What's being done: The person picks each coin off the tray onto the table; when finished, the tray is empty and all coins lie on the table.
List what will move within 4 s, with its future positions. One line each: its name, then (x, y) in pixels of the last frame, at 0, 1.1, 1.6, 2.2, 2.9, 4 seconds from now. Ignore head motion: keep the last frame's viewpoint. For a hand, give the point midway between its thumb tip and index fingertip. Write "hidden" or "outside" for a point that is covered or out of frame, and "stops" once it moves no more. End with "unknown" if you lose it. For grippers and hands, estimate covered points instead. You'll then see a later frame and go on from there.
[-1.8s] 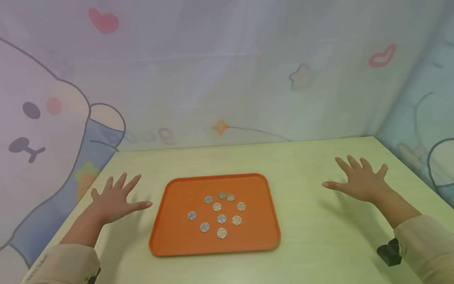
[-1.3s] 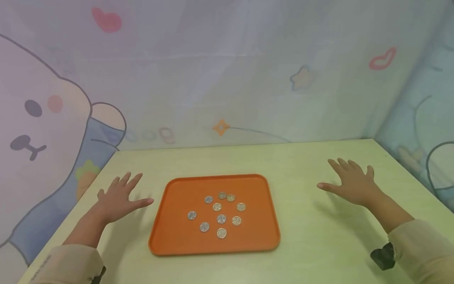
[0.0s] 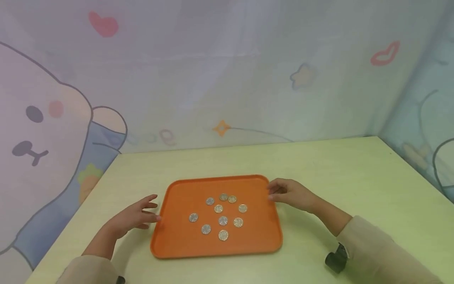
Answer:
silver coin: (243, 208) (243, 208) (243, 208) (242, 209) (245, 209) (266, 185)
right hand: (264, 190) (241, 199) (241, 202) (240, 205) (243, 203) (262, 181)

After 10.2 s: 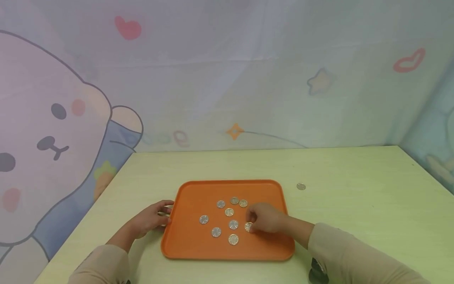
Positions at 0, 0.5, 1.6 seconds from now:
silver coin: (249, 226) (250, 226) (264, 200)
right hand: (246, 221) (248, 218) (261, 195)

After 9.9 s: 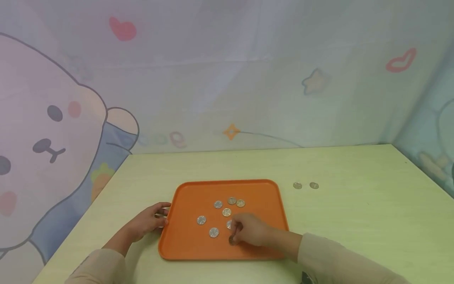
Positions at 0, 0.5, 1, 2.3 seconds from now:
silver coin: (233, 240) (236, 234) (246, 224) (293, 193)
right hand: (232, 231) (236, 226) (244, 216) (290, 188)

